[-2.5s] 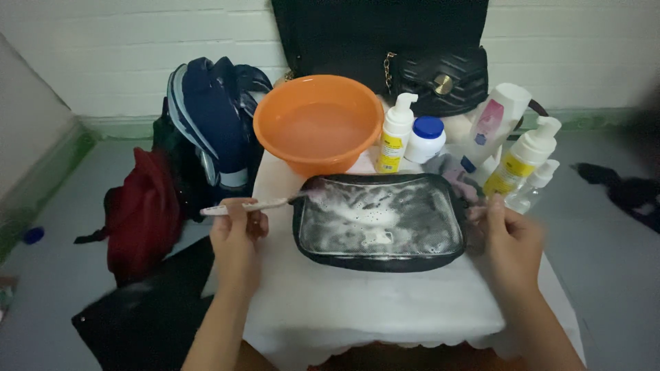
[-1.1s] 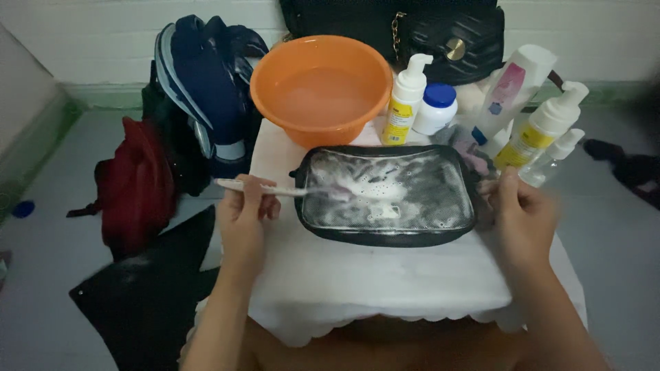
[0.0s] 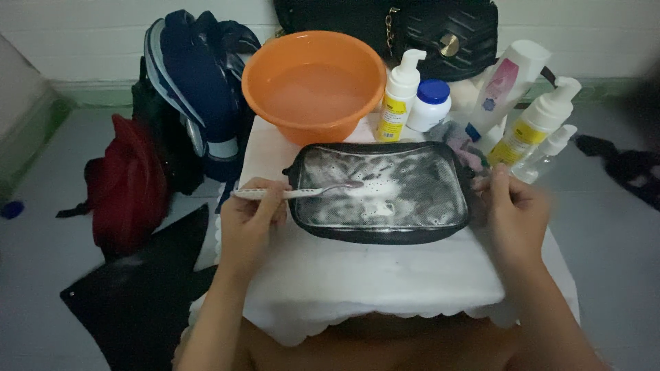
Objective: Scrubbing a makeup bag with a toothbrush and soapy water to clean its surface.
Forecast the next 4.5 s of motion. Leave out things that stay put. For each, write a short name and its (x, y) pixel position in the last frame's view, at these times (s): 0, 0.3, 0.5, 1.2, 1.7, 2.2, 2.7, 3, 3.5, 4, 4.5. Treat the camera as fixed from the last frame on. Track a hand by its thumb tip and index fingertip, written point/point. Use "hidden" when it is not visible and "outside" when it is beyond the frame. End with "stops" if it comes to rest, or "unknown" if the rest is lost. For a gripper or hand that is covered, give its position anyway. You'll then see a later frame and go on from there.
white and purple toothbrush: (298, 193) (287, 189) (286, 192) (273, 187) (290, 188) (331, 214) (355, 201) (362, 189) (392, 190) (434, 183) (427, 176)
left hand: (277, 184)/(289, 191) (266, 180)/(280, 188) (268, 182)/(280, 191) (256, 174)/(272, 186) (271, 177)/(276, 214) (338, 217)/(340, 213) (363, 200)/(361, 204) (363, 190)/(364, 183) (398, 188)/(395, 194) (435, 186)/(433, 201) (426, 178)/(424, 195)
right hand: (499, 170)/(479, 187) (499, 167)/(479, 189) (500, 165)/(478, 187) (500, 165)/(478, 186) (499, 162)/(474, 189) (498, 164)/(476, 189) (493, 165)/(475, 187) (482, 171)/(472, 186) (478, 175)/(470, 178) stops

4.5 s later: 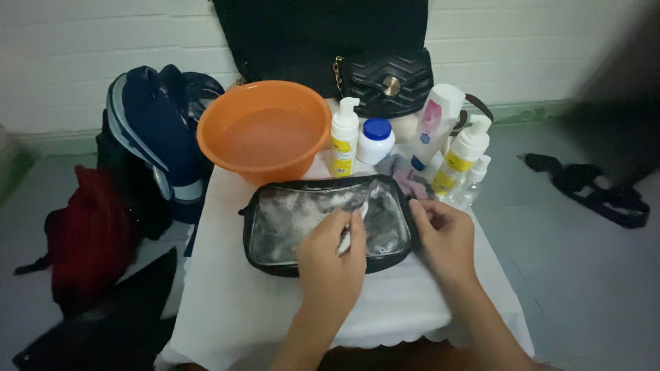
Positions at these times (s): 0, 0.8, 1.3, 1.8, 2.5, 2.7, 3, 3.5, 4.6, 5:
white and purple toothbrush: (359, 216) (330, 254) (322, 261) (267, 284) (199, 262) (208, 252) (212, 220) (206, 208) (198, 233) (196, 243)
left hand: (359, 218)/(358, 234) (340, 258)/(338, 254) (324, 273)/(321, 265) (263, 298)/(266, 289) (189, 269)/(200, 263) (192, 257)/(204, 252) (196, 225)/(208, 220) (196, 207)/(207, 208) (182, 239)/(195, 236) (181, 249)/(196, 243)

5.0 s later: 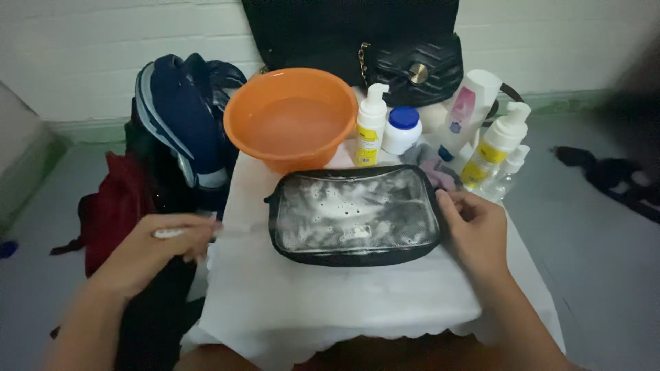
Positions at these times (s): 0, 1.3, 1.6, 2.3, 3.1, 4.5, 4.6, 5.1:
white and purple toothbrush: (221, 229) (327, 281) (338, 278) (342, 294) (413, 289) (394, 255) (370, 252) (378, 259)
left hand: (207, 234)/(221, 230) (332, 303)/(326, 293) (346, 296)/(343, 296) (344, 326)/(347, 315) (420, 315)/(414, 309) (401, 265)/(399, 268) (379, 270)/(375, 260) (382, 280)/(379, 271)

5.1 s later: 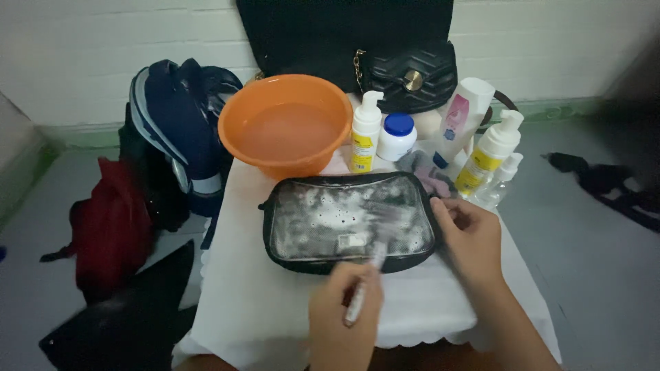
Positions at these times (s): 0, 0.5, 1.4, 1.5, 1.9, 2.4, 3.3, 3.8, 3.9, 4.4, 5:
white and purple toothbrush: (373, 266) (383, 251) (333, 268) (294, 251) (306, 269) (269, 232) (272, 237) (276, 242) (261, 232) (259, 225) (256, 238)
left hand: (377, 287)/(374, 279) (388, 267)/(388, 259) (335, 285)/(335, 283) (295, 266)/(296, 259) (300, 285)/(305, 277) (263, 233)/(266, 233) (258, 237)/(268, 242) (265, 239)/(274, 243) (252, 235)/(262, 239) (247, 228)/(253, 232) (228, 225)/(248, 237)

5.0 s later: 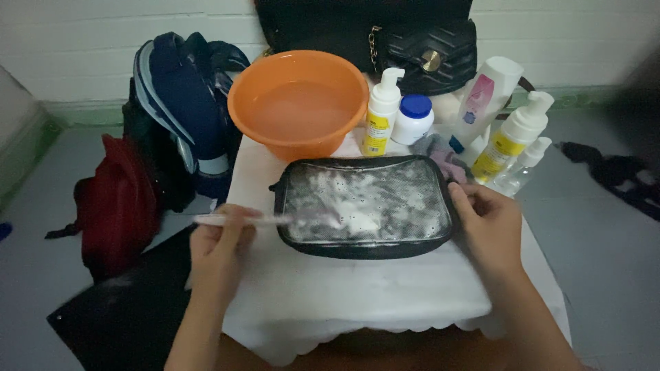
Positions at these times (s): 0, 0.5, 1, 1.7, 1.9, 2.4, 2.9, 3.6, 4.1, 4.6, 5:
white and purple toothbrush: (266, 220) (251, 213) (238, 208) (232, 206) (235, 211) (244, 197) (254, 191) (256, 198) (261, 200) (257, 199) (275, 214)
left hand: (238, 205)/(258, 219) (222, 199)/(244, 212) (198, 197)/(228, 206) (196, 195)/(227, 208) (203, 198)/(233, 212) (219, 185)/(242, 199) (237, 187)/(252, 192) (238, 190)/(256, 200) (247, 198)/(256, 199) (244, 195)/(253, 201) (261, 203)/(270, 213)

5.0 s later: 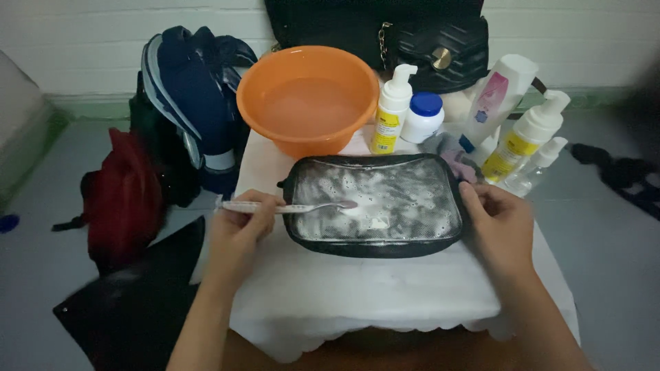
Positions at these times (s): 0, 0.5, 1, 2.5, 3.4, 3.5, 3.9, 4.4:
white and purple toothbrush: (288, 208) (284, 204) (281, 199) (291, 225) (332, 243) (356, 246) (346, 243) (364, 251)
left hand: (274, 197)/(282, 207) (269, 195)/(281, 203) (271, 193)/(279, 197) (286, 225)/(291, 226) (336, 250)/(335, 245) (354, 260)/(355, 247) (350, 249)/(347, 249) (369, 271)/(365, 260)

